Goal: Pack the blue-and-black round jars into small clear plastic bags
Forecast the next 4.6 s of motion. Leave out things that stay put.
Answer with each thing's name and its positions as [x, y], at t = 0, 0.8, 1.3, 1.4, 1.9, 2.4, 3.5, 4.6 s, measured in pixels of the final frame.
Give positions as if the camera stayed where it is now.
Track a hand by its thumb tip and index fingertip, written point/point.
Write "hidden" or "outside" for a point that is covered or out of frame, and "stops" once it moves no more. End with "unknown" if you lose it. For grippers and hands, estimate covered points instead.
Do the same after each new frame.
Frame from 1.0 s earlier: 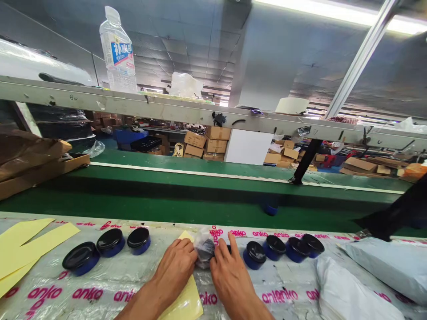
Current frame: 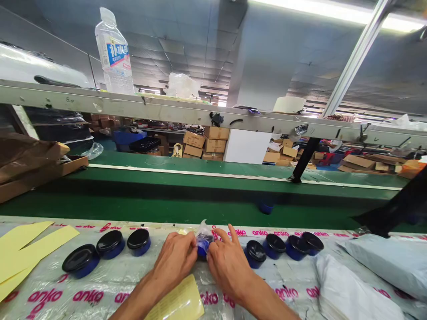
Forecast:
blue-and-black round jar: [203, 247] [209, 245] [213, 239] [213, 239] [208, 246] hidden [197, 241] [197, 241]
small clear plastic bag: [204, 239] [207, 245] [214, 235] [214, 236] [209, 243] hidden [196, 235] [196, 235]
small clear plastic bag: hidden hidden hidden hidden hidden hidden [291, 271] [236, 245]
left hand: [192, 249]/[196, 253] [190, 237]/[192, 243] [208, 242]/[204, 250] [207, 243]/[202, 250] [205, 254]/[210, 227] unknown
right hand: [209, 255]/[210, 259] [218, 227]/[219, 233] [283, 242]/[277, 240] [308, 257]/[302, 254] [363, 319]/[347, 313] [361, 314]/[344, 307] [280, 255]/[281, 260] [246, 266]/[243, 269]

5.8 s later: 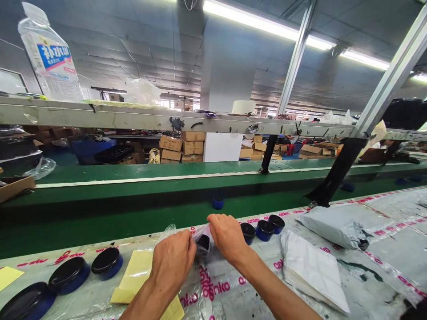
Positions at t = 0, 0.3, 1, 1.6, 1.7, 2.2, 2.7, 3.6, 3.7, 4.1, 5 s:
blue-and-black round jar: [202, 244] [202, 242] [195, 244] [189, 246] stops
blue-and-black round jar: [230, 243] [230, 243] [230, 243] [230, 243] [230, 243] [230, 243] [230, 243] [230, 244] [229, 245] [229, 244] [221, 240]
small clear plastic bag: [202, 241] [203, 239] [195, 243] [188, 247] stops
small clear plastic bag: hidden hidden hidden [298, 281] [288, 278] [228, 203] [233, 227] [232, 240] [232, 239] [229, 241] [223, 239]
left hand: [187, 239]/[188, 246] [197, 245]/[199, 233] unknown
right hand: [213, 223]/[209, 225] [222, 224]/[218, 224] [312, 276]/[300, 274] [291, 257]/[291, 268] [278, 254]/[281, 263] [236, 208]/[234, 211] [240, 234]/[240, 236] [239, 257]/[238, 261] [239, 251]/[238, 255] [239, 240]/[235, 244] [293, 243]/[288, 237]

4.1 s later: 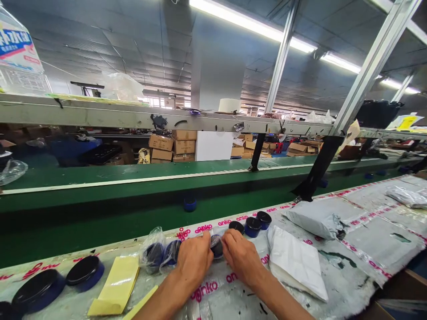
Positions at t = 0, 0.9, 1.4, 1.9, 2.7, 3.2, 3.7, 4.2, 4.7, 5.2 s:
small clear plastic bag: hidden hidden hidden [290, 259] [240, 191] [241, 212] [246, 223] [245, 225] [240, 219] [237, 219]
left hand: [204, 251]/[207, 246] [207, 252]/[215, 250] [210, 259]/[209, 256] [277, 275]/[270, 265] [220, 203]/[226, 202] [230, 225]/[227, 221] [230, 235]/[227, 235] [231, 237]/[226, 235] [233, 230]/[227, 232] [232, 226]/[226, 229]
right hand: [226, 241]/[223, 246] [278, 240]/[273, 235] [289, 266]/[280, 265] [286, 252]/[285, 263] [245, 201]/[240, 203] [245, 218]/[244, 223] [246, 239]/[245, 244] [243, 244]/[241, 246] [243, 235]/[239, 237] [242, 226]/[238, 230]

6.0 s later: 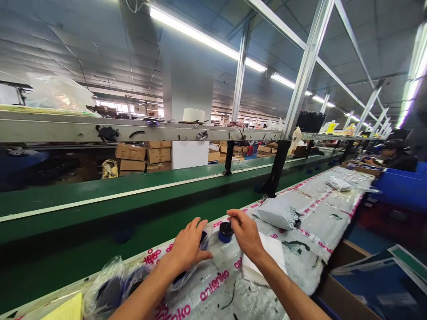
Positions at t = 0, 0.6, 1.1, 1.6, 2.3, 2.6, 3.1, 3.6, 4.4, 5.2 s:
blue-and-black round jar: [202, 239] [194, 243] [188, 246] stops
blue-and-black round jar: [225, 232] [225, 232] [225, 232] [225, 232] [225, 232] [225, 232] [226, 233] [223, 233] [211, 232] [206, 230]
small clear plastic bag: [204, 239] [195, 243] [188, 246] stops
small clear plastic bag: hidden hidden [253, 265] [245, 247] [217, 202] [224, 215] [226, 224] [224, 228] [211, 232] [206, 229]
left hand: [207, 252]/[205, 223] [205, 249]/[202, 236] [240, 267]/[238, 256] [250, 256]/[240, 246] [211, 204]/[208, 201] [221, 229]/[217, 227] [220, 236]/[216, 235] [218, 236]/[214, 234] [209, 215]/[205, 218] [215, 224]/[215, 222]
right hand: [232, 221]/[225, 215] [264, 272]/[257, 272] [257, 265]/[259, 269] [245, 245]/[247, 249] [227, 208]/[226, 212] [235, 222]/[233, 225] [234, 238]/[236, 242] [229, 243]/[228, 247] [222, 222]/[222, 228] [257, 264]/[253, 269]

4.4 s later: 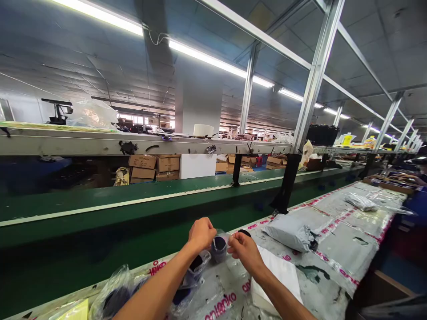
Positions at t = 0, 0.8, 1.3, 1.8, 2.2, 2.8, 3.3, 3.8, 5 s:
blue-and-black round jar: [244, 235] [244, 235] [244, 235] [244, 235] [244, 235] [244, 235] [246, 236] [246, 235] [237, 246]
small clear plastic bag: [219, 246] [213, 242] [210, 240] [210, 240] [210, 240] [210, 240] [210, 240] [210, 240] hidden
small clear plastic bag: hidden hidden [272, 289] [265, 268] [250, 226] [246, 228] [244, 230] [243, 229] [234, 243]
left hand: [217, 228]/[212, 231] [223, 238]/[223, 236] [265, 293]/[264, 286] [273, 246]/[260, 251] [243, 225]/[241, 222] [241, 232]/[237, 226] [241, 239]/[237, 236] [245, 237]/[240, 237] [234, 227]/[228, 231]
right hand: [230, 236]/[230, 243] [268, 288]/[264, 293] [273, 275]/[279, 286] [263, 239]/[267, 251] [261, 224]/[262, 229] [255, 231]/[256, 233] [256, 243]/[255, 248] [254, 240]/[252, 244] [241, 243]/[237, 238]

